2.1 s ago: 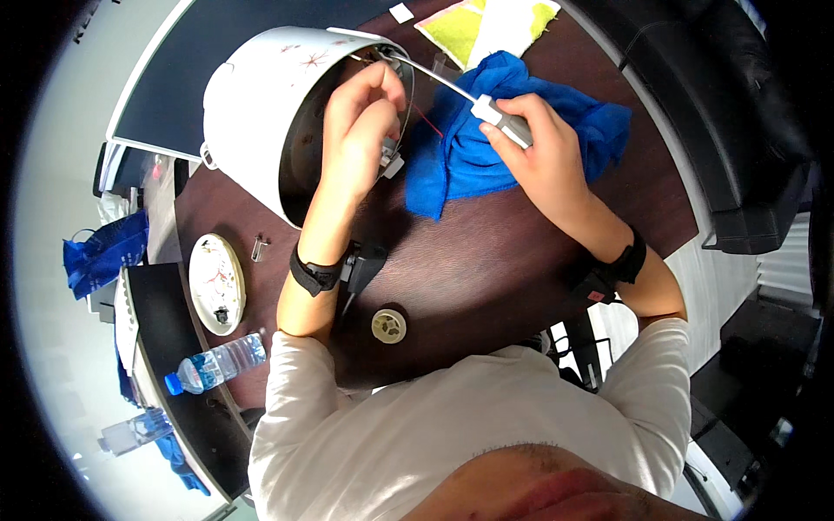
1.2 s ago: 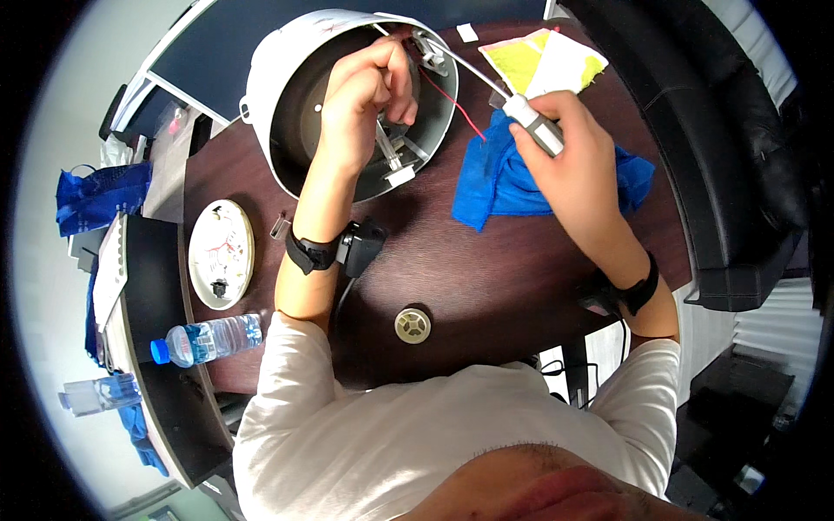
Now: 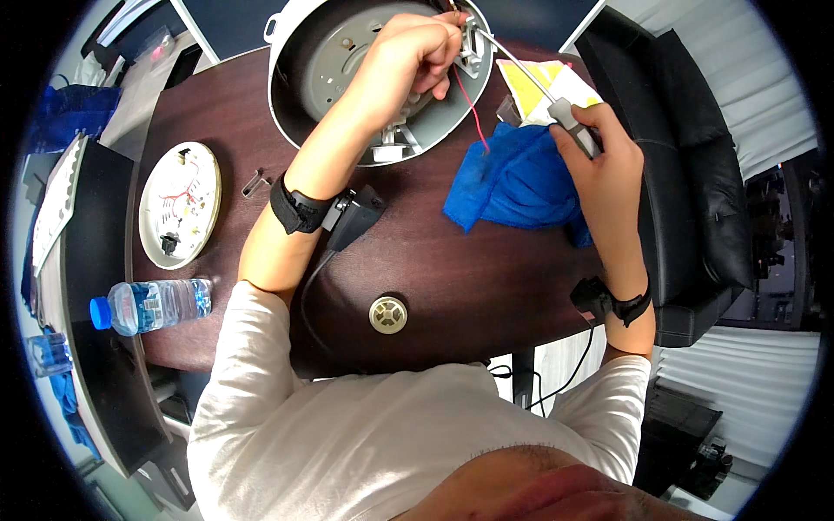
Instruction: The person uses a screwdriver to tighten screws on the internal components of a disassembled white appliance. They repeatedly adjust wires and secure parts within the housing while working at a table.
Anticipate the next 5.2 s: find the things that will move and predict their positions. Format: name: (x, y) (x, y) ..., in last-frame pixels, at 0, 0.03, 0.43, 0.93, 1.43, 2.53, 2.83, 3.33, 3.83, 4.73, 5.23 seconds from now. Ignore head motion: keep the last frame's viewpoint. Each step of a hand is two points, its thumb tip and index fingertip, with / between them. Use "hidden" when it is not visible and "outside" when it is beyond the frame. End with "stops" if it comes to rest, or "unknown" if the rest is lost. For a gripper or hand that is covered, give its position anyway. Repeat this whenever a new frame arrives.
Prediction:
white appliance housing: (378, 72) (378, 73) (380, 71) (377, 71) (377, 69) (378, 70) (383, 72) (383, 67) (384, 65) (408, 75) (465, 90)
gray and white screwdriver: (555, 106) (553, 105) (547, 115) (576, 104) (542, 120) (536, 118) (582, 105) (574, 99) (558, 107) (563, 155) (569, 150)
left hand: (437, 43)/(418, 70) (437, 42)/(417, 70) (448, 48)/(435, 71) (457, 54)/(428, 79) (453, 50)/(429, 72) (448, 48)/(444, 68) (452, 53)/(460, 70) (452, 46)/(439, 73) (452, 50)/(463, 67) (484, 114)/(496, 83) (472, 38)/(502, 1)
right hand: (554, 126)/(565, 116) (552, 126)/(563, 117) (546, 137)/(560, 130) (582, 127)/(587, 112) (544, 141)/(549, 136) (539, 137)/(544, 134) (588, 131)/(597, 116) (575, 123)/(589, 108) (561, 132)/(575, 124) (561, 172)/(571, 160) (573, 170)/(579, 151)

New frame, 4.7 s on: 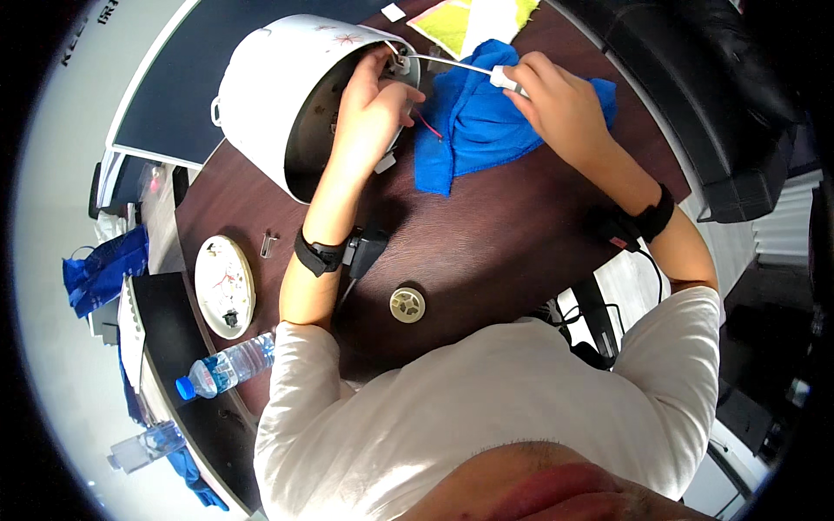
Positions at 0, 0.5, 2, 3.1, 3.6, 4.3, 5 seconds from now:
white appliance housing: (313, 102) (321, 99) (310, 119) (302, 116) (305, 105) (318, 100) (291, 104)
gray and white screwdriver: (496, 74) (500, 66) (485, 83) (488, 68) (480, 78) (467, 75) (410, 59)
left hand: (395, 88)/(396, 52) (288, 64)/(292, 13) (348, 90)/(323, 30) (318, 87)/(313, 23) (297, 106)/(303, 28) (287, 102)/(287, 34) (239, 81)/(253, 34)
right hand: (508, 92)/(507, 74) (518, 82)/(508, 61) (497, 82)/(492, 94) (490, 86)/(502, 69) (483, 94)/(493, 73) (470, 92)/(478, 72) (413, 77)/(424, 77)

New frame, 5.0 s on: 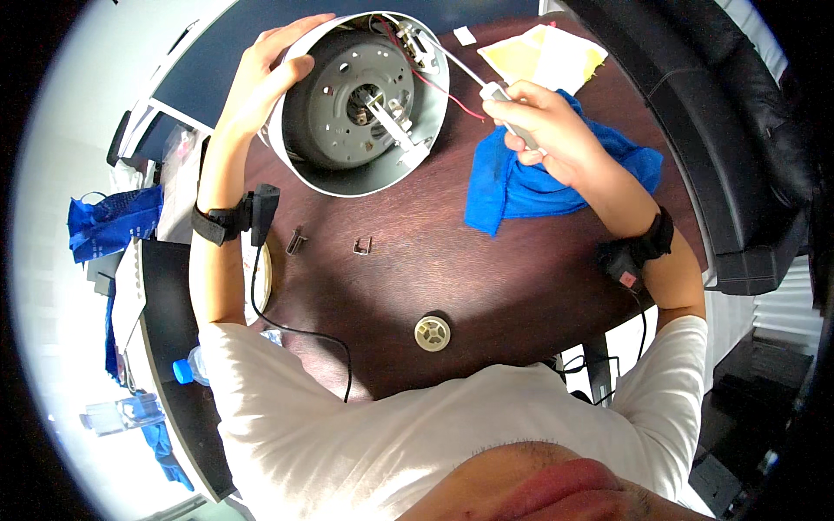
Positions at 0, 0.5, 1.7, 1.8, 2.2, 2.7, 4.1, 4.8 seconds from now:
white appliance housing: (354, 104) (349, 100) (328, 114) (328, 113) (325, 117) (322, 118) (341, 113) (339, 117)
gray and white screwdriver: (487, 89) (485, 56) (473, 71) (468, 68) (469, 74) (464, 102) (518, 76) (514, 94)
left hand: (306, 66)/(328, 20) (294, 56)/(326, 19) (304, 46)/(320, 30) (306, 39)/(324, 34) (309, 44)/(317, 33) (318, 36)/(320, 32) (358, 31)/(358, 27) (359, 39)/(361, 32)
right hand: (487, 108)/(496, 111) (501, 80)/(519, 63) (486, 97)/(494, 77) (492, 89)/(498, 73) (478, 95)/(486, 80) (467, 112)/(481, 111) (529, 95)/(539, 76) (511, 114)/(526, 109)

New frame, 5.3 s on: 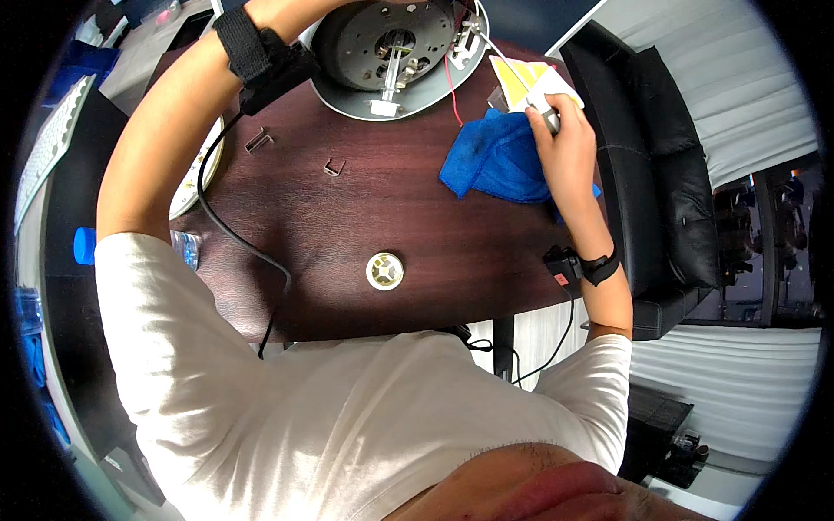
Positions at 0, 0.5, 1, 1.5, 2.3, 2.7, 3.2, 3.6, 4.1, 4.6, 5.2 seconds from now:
white appliance housing: (394, 39) (396, 42) (403, 43) (397, 44) (403, 49) (410, 43) (405, 44) (407, 46) (398, 43) (385, 37) (379, 28)
gray and white screwdriver: (532, 92) (552, 77) (559, 64) (504, 104) (553, 77) (521, 93) (542, 87) (545, 72) (533, 93) (534, 74) (535, 57)
left hand: outside outside (473, 1)/outside (469, 1)/outside (477, 7)/outside outside outside outside (464, 4)/outside outside outside
right hand: (529, 107)/(546, 100) (570, 94)/(567, 80) (572, 82)/(570, 65) (509, 108)/(504, 113) (560, 94)/(564, 79) (522, 102)/(522, 105) (543, 101)/(556, 89) (551, 87)/(558, 75) (532, 102)/(540, 95) (539, 90)/(547, 72) (542, 75)/(548, 54)

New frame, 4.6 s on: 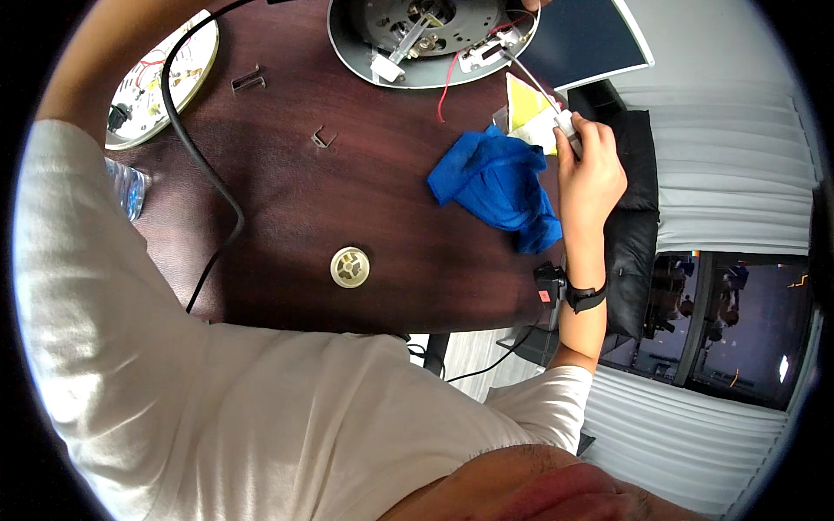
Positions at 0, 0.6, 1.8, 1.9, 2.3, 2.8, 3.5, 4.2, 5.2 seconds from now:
gray and white screwdriver: (560, 115) (570, 101) (576, 101) (576, 101) (577, 100) (576, 102) (576, 100) (562, 107) (573, 104)
right hand: (558, 131)/(573, 118) (570, 120)/(585, 104) (576, 115)/(593, 106) (576, 116)/(592, 106) (579, 119)/(592, 108) (577, 121)/(590, 108) (583, 121)/(590, 102) (559, 123)/(576, 118) (572, 122)/(586, 110)

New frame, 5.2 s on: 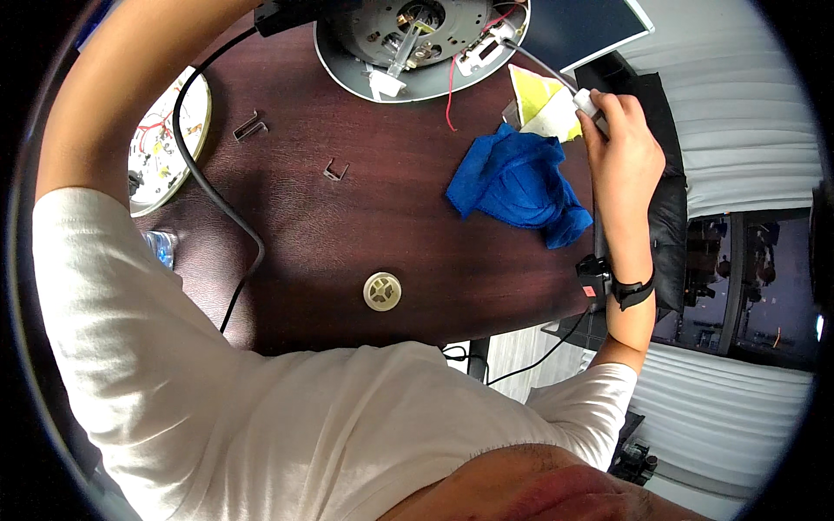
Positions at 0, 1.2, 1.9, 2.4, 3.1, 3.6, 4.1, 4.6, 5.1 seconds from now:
white appliance housing: (421, 25) (419, 22) (416, 17) (413, 14) (415, 20) (424, 36) (427, 59) (434, 67) (436, 70)
gray and white screwdriver: (579, 95) (591, 93) (600, 76) (588, 92) (566, 126) (541, 148) (504, 163) stops
right hand: (580, 113)/(593, 100) (586, 111)/(592, 98) (590, 95)/(598, 79) (561, 101)/(573, 95) (544, 138)/(556, 125) (519, 151)/(526, 147) (486, 96)/(503, 95) (483, 105)/(499, 106) (458, 160)/(487, 172)

